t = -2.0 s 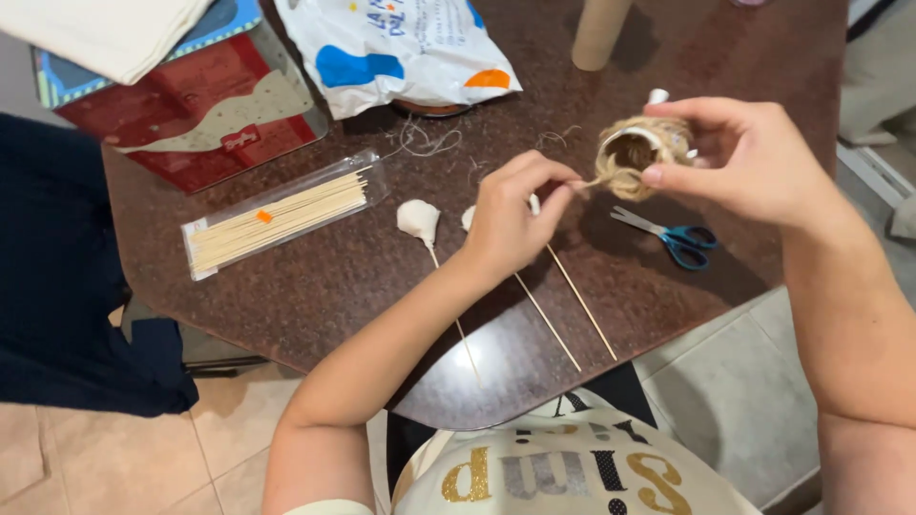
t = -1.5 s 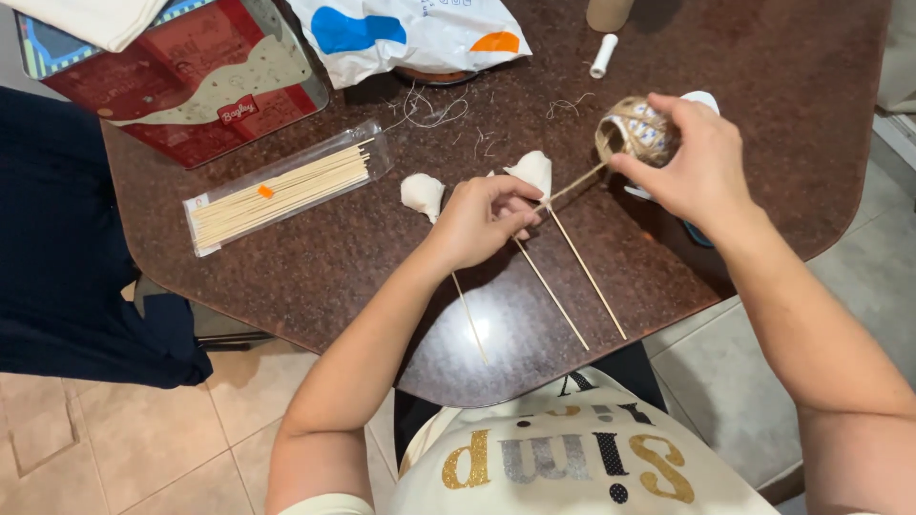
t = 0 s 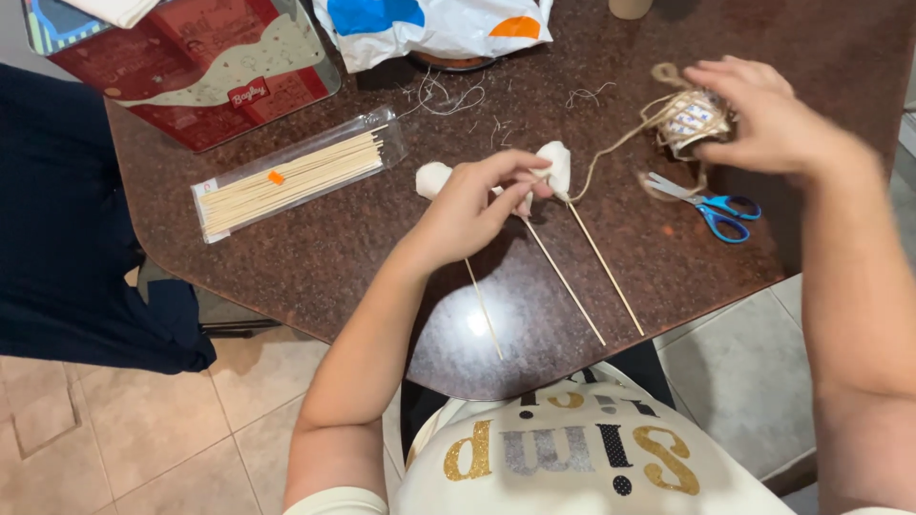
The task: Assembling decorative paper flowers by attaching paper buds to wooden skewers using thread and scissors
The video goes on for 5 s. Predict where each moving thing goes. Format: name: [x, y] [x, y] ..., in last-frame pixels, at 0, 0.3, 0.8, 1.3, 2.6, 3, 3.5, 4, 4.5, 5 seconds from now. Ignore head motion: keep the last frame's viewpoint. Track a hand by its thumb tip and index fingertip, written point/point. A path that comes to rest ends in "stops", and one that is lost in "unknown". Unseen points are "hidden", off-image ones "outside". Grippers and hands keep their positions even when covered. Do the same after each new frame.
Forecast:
large white flower on a skewer: [528, 222] [528, 222] [519, 234] [506, 103] [594, 209] [554, 122] [516, 98] [540, 110] [532, 112] [556, 119]
left hand: [528, 184]/[544, 171] [554, 194]/[556, 188] [487, 139]/[479, 115] [506, 153]/[496, 135] [561, 214]/[526, 185] [528, 181]/[480, 148] [516, 157]/[471, 148] [522, 164]/[496, 142] [521, 172]/[521, 167] [517, 154]/[517, 152]
right hand: [711, 150]/[691, 72] [640, 148]/[634, 126] [586, 282]/[592, 278] [530, 198]/[534, 187] [559, 192]/[581, 178] [550, 178]/[558, 164] [526, 168]/[521, 159] [533, 159]/[544, 162] [532, 165]/[542, 166] [538, 168]/[537, 168]

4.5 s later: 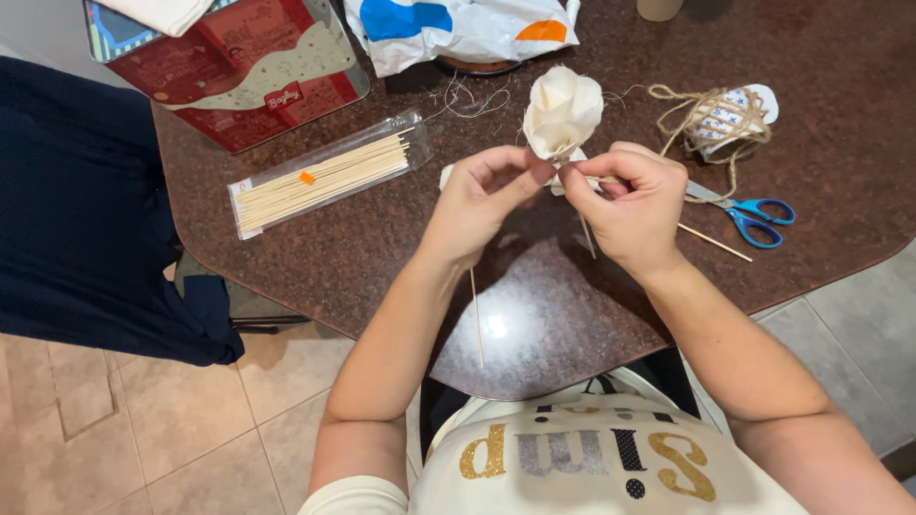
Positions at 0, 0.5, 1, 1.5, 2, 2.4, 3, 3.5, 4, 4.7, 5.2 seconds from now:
large white flower on a skewer: [563, 114] [590, 118] [632, 224] [618, 276] [600, 311] [592, 316] [567, 315] [580, 321] [581, 318] [559, 314] [555, 314]
left hand: [549, 174]/[549, 169] [546, 156]/[545, 154] [576, 210]/[573, 211] [553, 283]/[575, 252] [569, 283]/[571, 276] [567, 297]/[572, 287] [567, 283]/[557, 279] [560, 284]/[560, 280] [558, 281]/[564, 272] [549, 276]/[543, 278] [529, 277]/[519, 280]
right hand: [560, 167]/[570, 168] [567, 170]/[565, 170] [586, 199]/[598, 201] [581, 253]/[584, 249] [574, 274]/[570, 275] [573, 280]/[577, 286] [579, 281]/[578, 274] [574, 276]/[582, 277] [572, 275]/[575, 275] [570, 275]/[573, 277] [584, 276]/[585, 280]

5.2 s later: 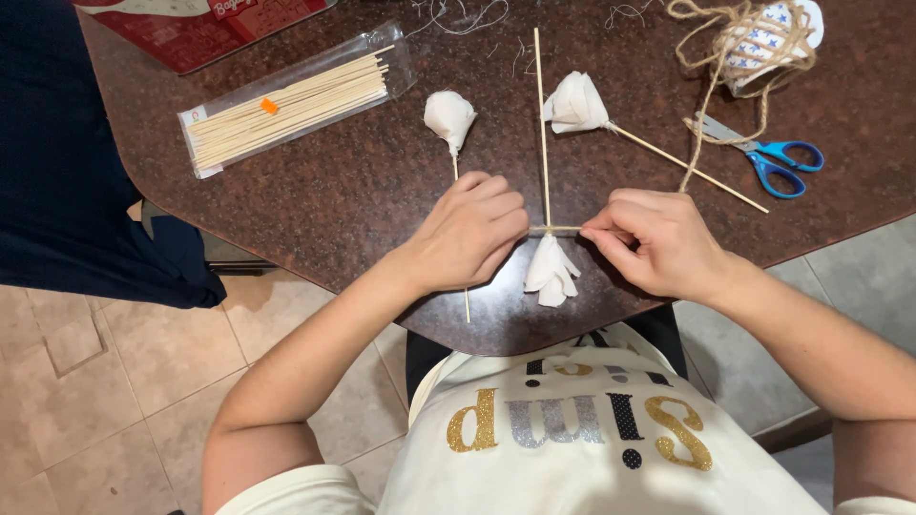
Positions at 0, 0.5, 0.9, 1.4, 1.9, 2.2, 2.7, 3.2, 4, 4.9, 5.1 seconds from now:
large white flower on a skewer: [551, 272] [550, 256] [572, 262] [568, 237] [589, 252] [608, 250] [656, 148] [614, 259] [584, 286] [580, 270] [578, 264]
left hand: [525, 232]/[513, 234] [549, 221]/[551, 224] [553, 219]/[553, 214] [541, 208]/[544, 223] [553, 202]/[572, 205] [579, 220]/[599, 221] [576, 183]/[597, 188] [587, 207]/[573, 223] [573, 246]/[572, 246] [557, 226]/[562, 205] [558, 223]/[564, 217]
right hand: [586, 231]/[586, 235] [583, 224]/[568, 222] [573, 208]/[573, 218] [581, 211]/[583, 206] [591, 204]/[593, 205] [594, 194]/[589, 197] [580, 197]/[580, 185] [596, 224]/[606, 210] [577, 232]/[581, 238] [571, 226]/[575, 231] [573, 221]/[576, 225]

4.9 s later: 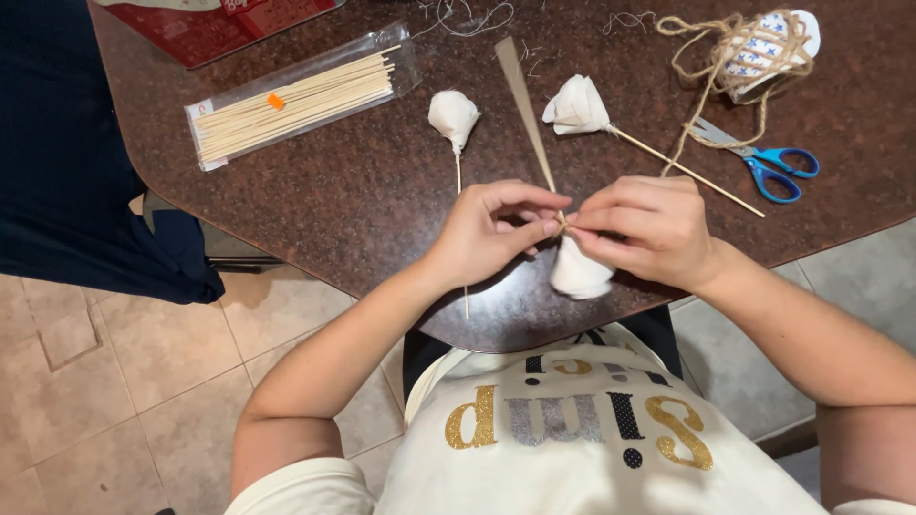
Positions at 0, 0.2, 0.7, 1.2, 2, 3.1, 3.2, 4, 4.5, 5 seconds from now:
blue-handled scissors: [754, 156] [754, 156] [754, 156] [754, 156] [754, 156] [801, 187] [759, 265] [573, 280] [592, 290] [565, 269]
large white flower on a skewer: [580, 269] [578, 262] [573, 264] [564, 246] [568, 254] [550, 275] [546, 277] [539, 311] [533, 285] [530, 297]
left hand: [558, 225]/[563, 205] [559, 222]/[565, 216] [516, 241]/[524, 240] [536, 217]/[545, 209] [558, 215]/[553, 201] [530, 229]/[523, 218] [528, 234]/[521, 220] [537, 248]/[536, 230] [529, 232]/[526, 217] [534, 247]/[534, 232]
right hand: [571, 224]/[576, 230] [574, 219]/[576, 224] [595, 218]/[601, 222] [582, 213]/[570, 202] [589, 201]/[594, 191] [801, 225]/[805, 222] [739, 297]/[723, 284] [577, 305]/[602, 284] [584, 326]/[610, 309] [565, 294]/[590, 278]

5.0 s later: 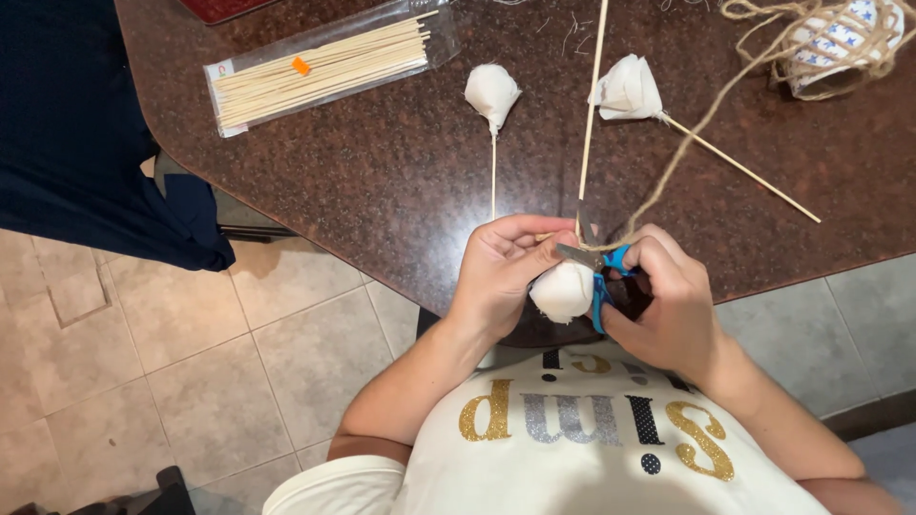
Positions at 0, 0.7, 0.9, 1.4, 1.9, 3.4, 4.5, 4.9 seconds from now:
blue-handled scissors: [600, 263] [592, 266] [662, 257] [643, 232] [652, 217] [655, 195] [655, 195] [678, 225]
large white flower on a skewer: [561, 290] [558, 286] [565, 281] [575, 291] [560, 272] [582, 282] [614, 295] [603, 252]
left hand: [570, 238]/[569, 223] [573, 229]/[572, 218] [573, 226]/[572, 211] [596, 258]/[568, 193] [594, 262]/[560, 200] [583, 239]/[583, 231] [580, 260]/[580, 247] [565, 238]/[552, 230]
right hand: [597, 290]/[626, 275] [595, 290]/[619, 290] [621, 283]/[630, 269] [594, 257]/[628, 240] [643, 243]/[684, 241] [602, 228]/[604, 243] [625, 234]/[631, 222] [700, 255]/[715, 234]

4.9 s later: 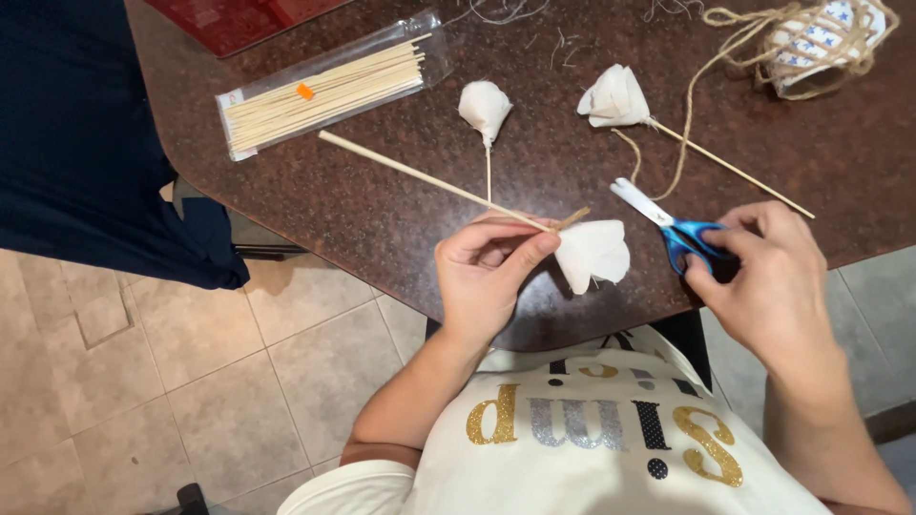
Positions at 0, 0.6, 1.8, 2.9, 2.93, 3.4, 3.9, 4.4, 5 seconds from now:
blue-handled scissors: [670, 226] [613, 282] [594, 268] [704, 203] [706, 196] [716, 178] stops
large white flower on a skewer: [591, 253] [589, 193] [599, 201] [579, 214] [578, 219] [542, 122] [563, 99] [564, 108] [525, 120]
left hand: [554, 242]/[541, 235] [559, 252]/[562, 244] [566, 250]/[571, 265] [548, 231]/[541, 222] [549, 232]/[542, 224] [567, 230]/[579, 216] [575, 190]/[579, 184] [578, 195]/[577, 173] [522, 148]/[551, 136]
right hand: [694, 254]/[708, 233] [589, 316]/[638, 302] [575, 293]/[625, 284] [712, 234]/[746, 220] [720, 229]/[748, 213] [591, 256]/[573, 234] [567, 234]/[560, 220] [563, 235]/[575, 220] [562, 235]/[570, 222]

